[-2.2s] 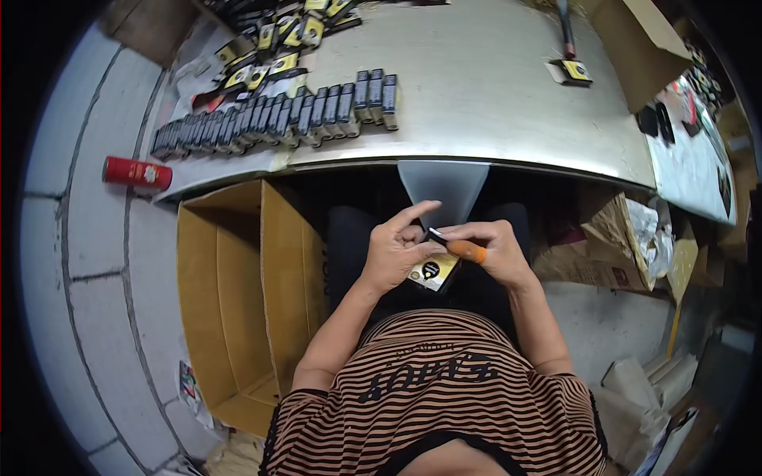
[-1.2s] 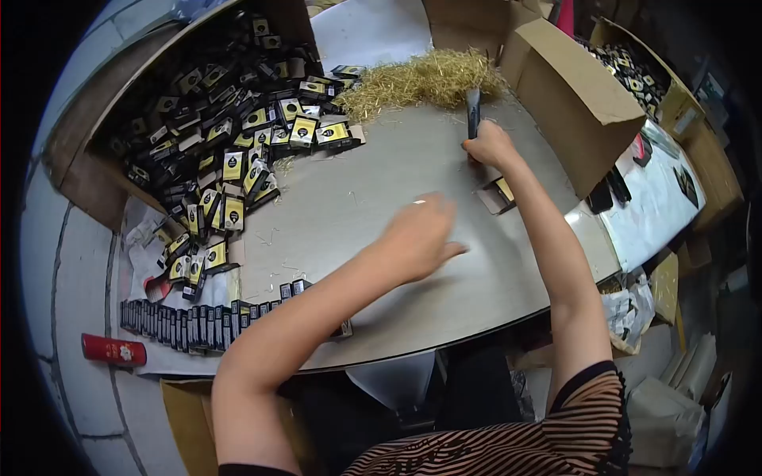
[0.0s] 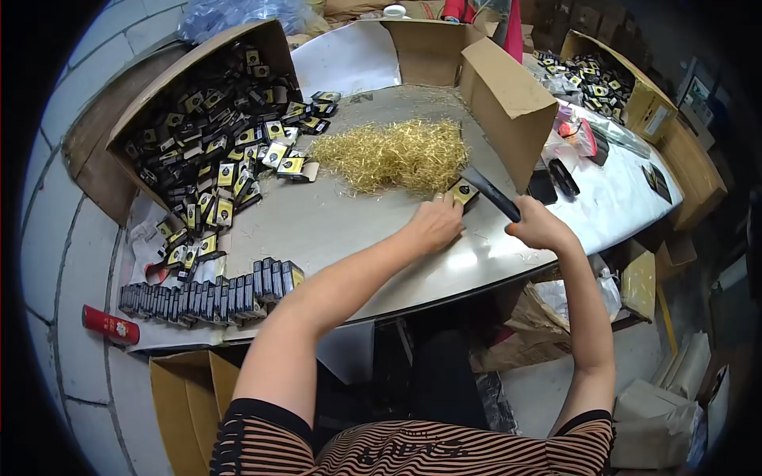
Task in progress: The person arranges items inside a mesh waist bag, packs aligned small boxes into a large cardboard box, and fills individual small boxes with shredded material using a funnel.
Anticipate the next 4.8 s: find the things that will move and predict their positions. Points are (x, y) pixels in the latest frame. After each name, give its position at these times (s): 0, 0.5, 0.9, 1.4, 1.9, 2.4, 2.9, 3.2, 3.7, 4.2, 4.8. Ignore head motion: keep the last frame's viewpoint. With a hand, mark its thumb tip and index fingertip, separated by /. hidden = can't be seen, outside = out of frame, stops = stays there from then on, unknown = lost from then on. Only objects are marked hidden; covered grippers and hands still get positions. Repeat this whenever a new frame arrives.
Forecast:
small black and yellow box with open flap: (462, 193) (409, 210) (292, 177) hidden hidden hidden hidden hidden hidden hidden hidden
metal hand tool with red handle end: (494, 196) (505, 204) (536, 254) (487, 291) (420, 184) (501, 169) (486, 158) hidden hidden hidden hidden
clump of golden shredded material: (393, 156) (397, 163) (413, 198) (396, 211) (335, 96) (417, 104) (421, 127) hidden hidden hidden hidden
left hand: (452, 216)/(450, 212) (400, 226)/(394, 228) (308, 208)/(310, 175) (313, 238)/(317, 200) (235, 102)/(235, 89) (339, 58)/(325, 57) (314, 121)/(312, 113) (250, 303)/(262, 286) (303, 436)/(310, 444) (386, 427)/(388, 434) (387, 449)/(407, 446)
right hand: (515, 228)/(517, 227) (521, 235)/(528, 235) (553, 292)/(553, 285) (472, 305)/(478, 301) (401, 182)/(408, 183) (490, 164)/(490, 166) (484, 103)/(478, 105) (531, 201)/(523, 198) (420, 427)/(412, 433) (420, 409)/(425, 416) (450, 384)/(446, 389)

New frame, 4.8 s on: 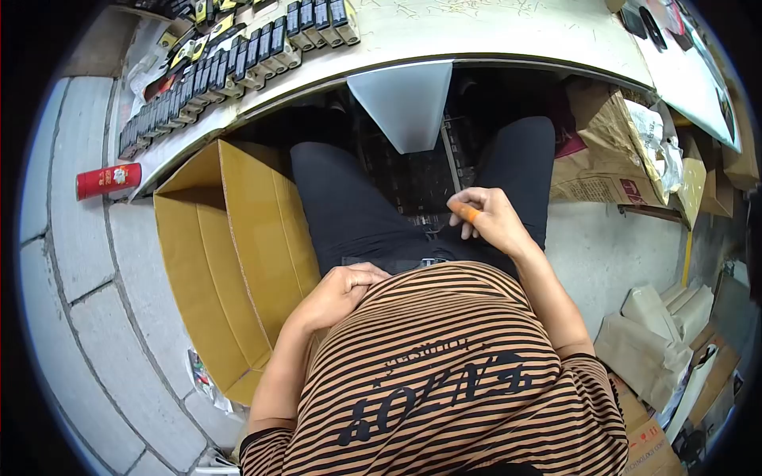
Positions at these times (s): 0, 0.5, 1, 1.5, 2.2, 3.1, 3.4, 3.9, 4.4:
left hand: (368, 288)/(392, 286) (380, 279)/(386, 283) (432, 256)/(423, 246) (429, 242)/(427, 232) (419, 241)/(421, 218) (421, 247)/(420, 226) (425, 251)/(423, 228) (428, 251)/(426, 230) (392, 229)/(394, 229)
right hand: (455, 210)/(449, 215) (473, 267)/(465, 267) (474, 255)/(463, 242) (472, 252)/(463, 233) (457, 241)/(455, 226) (462, 247)/(453, 229) (466, 249)/(461, 230) (467, 252)/(469, 237) (482, 240)/(484, 233)

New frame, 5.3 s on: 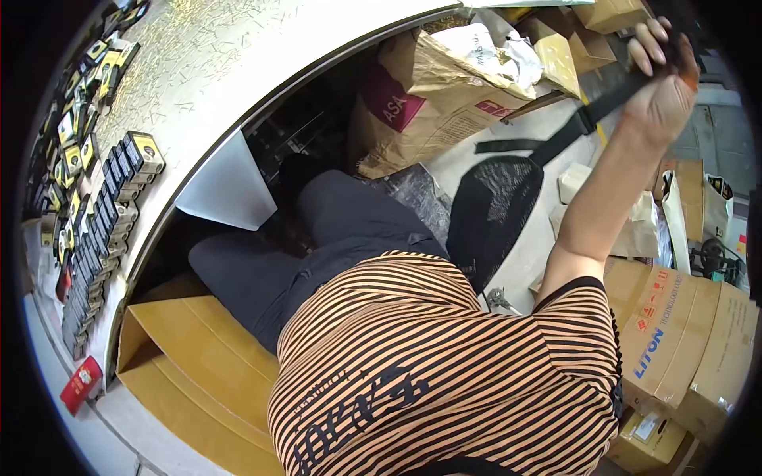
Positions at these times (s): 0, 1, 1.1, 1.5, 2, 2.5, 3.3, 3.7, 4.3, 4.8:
black mesh waist bag: (493, 214) (399, 236) (391, 238) (398, 244) (440, 266) (405, 278) (402, 268) (398, 272) (404, 268) (397, 270)
left hand: (263, 323)/(268, 322) (265, 338)/(268, 333) (262, 338)/(265, 333) (285, 378)/(287, 372) (316, 386)/(318, 381) (276, 395)/(280, 388) (383, 286)/(359, 243) (381, 294)/(349, 239) (368, 279)/(327, 228) (414, 331)/(412, 286)
right hand: (687, 54)/(671, 31) (225, 396)/(221, 389) (218, 384)/(213, 377) (249, 424)/(245, 416) (422, 230)/(406, 213) (469, 253)/(464, 235) (469, 276)/(443, 219) (473, 275)/(437, 210) (470, 238)/(450, 205) (464, 228)/(444, 216)

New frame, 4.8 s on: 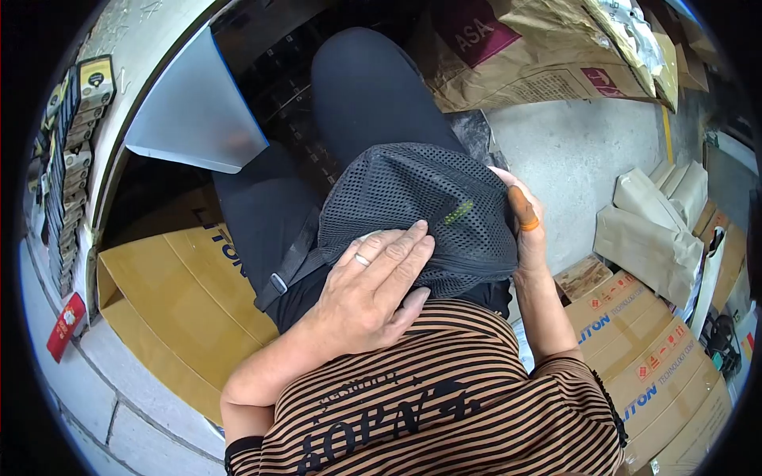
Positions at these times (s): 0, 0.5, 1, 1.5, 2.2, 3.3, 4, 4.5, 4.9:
black mesh waist bag: (419, 217) (406, 214) (389, 213) (383, 180) (337, 185) (360, 209) (379, 198) (379, 217) (368, 220)
black vented electronic device: hidden hidden hidden hidden hidden hidden (392, 204) (392, 204) (375, 217)
left hand: (421, 288)/(432, 241) (373, 271)/(380, 262) (347, 265)/(333, 242) (324, 210)/(319, 197) (272, 246)/(263, 233) (234, 259)/(228, 252) (386, 259)/(382, 250) (408, 285)/(403, 274) (406, 305)/(407, 290)
right hand: (502, 190)/(483, 171) (502, 180)/(481, 173) (462, 250)/(473, 197) (447, 199)/(452, 163) (423, 202)/(427, 190) (466, 236)/(480, 229) (432, 156)/(433, 147) (438, 146)/(425, 151) (429, 198)/(416, 164)

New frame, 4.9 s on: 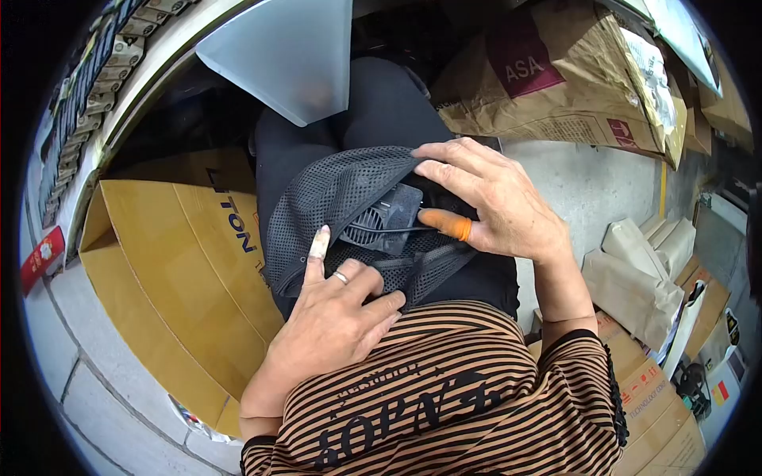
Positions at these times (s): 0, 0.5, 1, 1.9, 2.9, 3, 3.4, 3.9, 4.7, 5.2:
black mesh waist bag: (369, 224) (363, 216) (403, 212) (392, 215) (374, 223) (371, 226) (372, 238) (370, 238) (369, 234) (369, 232)
black vented electronic device: (383, 220) (390, 210) (458, 225) (438, 238) (411, 255) (407, 259) (400, 272) (397, 272) (395, 268) (403, 264)
left hand: (390, 315)/(394, 300) (363, 271)/(337, 271) (395, 268)/(387, 257) (379, 205)/(391, 153) (361, 207)/(381, 157) (356, 211)/(377, 163) (334, 229)/(352, 181) (322, 229)/(343, 189) (317, 234)/(340, 194) (325, 236)/(348, 200)
right hand: (433, 212)/(428, 177) (419, 232)/(419, 176) (498, 239)/(493, 194) (494, 262)/(462, 230) (463, 282)/(425, 259) (460, 285)/(421, 263) (454, 300)/(411, 284) (453, 299)/(407, 286) (453, 296)/(404, 279) (456, 294)/(414, 275)

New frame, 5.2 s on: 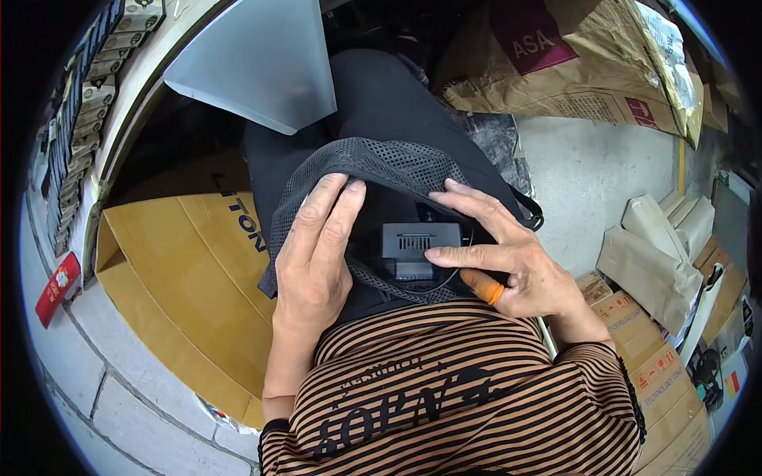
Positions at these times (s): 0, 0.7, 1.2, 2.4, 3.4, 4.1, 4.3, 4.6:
black mesh waist bag: (383, 218) (392, 220) (392, 222) (383, 165) (411, 184) (396, 180) (393, 180) (389, 183)
black vented electronic device: (420, 248) (433, 245) (438, 257) (404, 205) stops
left hand: (339, 224)/(359, 187) (370, 228)/(381, 191) (381, 239)/(393, 206) (324, 200)/(313, 186) (340, 203)/(331, 173) (326, 239)/(311, 208) (320, 241)/(307, 214) (326, 234)/(318, 213)
right hand: (476, 275)/(431, 260) (492, 272)/(449, 257) (498, 288)/(452, 275) (481, 154)/(455, 86) (509, 171)/(501, 121) (480, 178)/(479, 135) (474, 175)/(472, 137) (472, 162)/(469, 141)

